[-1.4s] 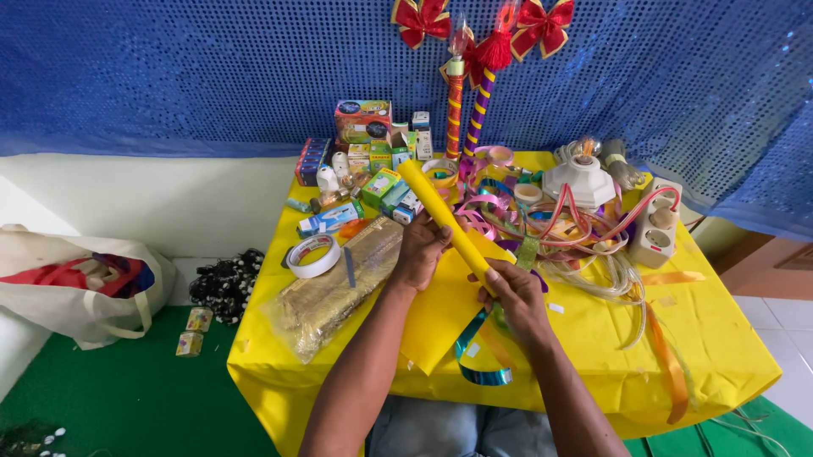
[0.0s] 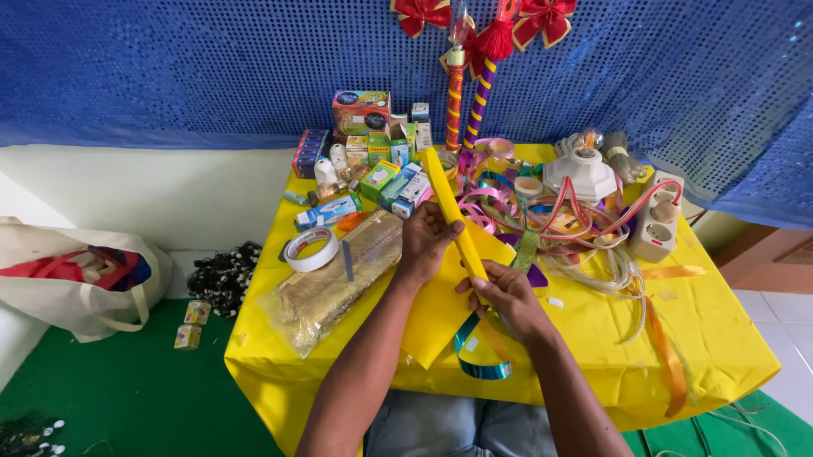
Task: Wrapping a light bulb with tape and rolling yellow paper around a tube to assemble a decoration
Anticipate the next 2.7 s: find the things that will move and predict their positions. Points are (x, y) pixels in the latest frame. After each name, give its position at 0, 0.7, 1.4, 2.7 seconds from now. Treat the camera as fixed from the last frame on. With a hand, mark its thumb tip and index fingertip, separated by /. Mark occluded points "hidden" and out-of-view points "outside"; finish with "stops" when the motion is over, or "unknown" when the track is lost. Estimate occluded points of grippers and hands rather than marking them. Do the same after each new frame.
rolled yellow paper sheet: (456, 222) (459, 227) (441, 214) (450, 215)
left hand: (469, 225)/(451, 212) (472, 222)/(458, 210) (442, 199)/(430, 194) (451, 219)/(441, 193)
right hand: (477, 282)/(464, 272) (486, 270)/(464, 282) (482, 269)/(481, 272) (486, 261)/(483, 265)

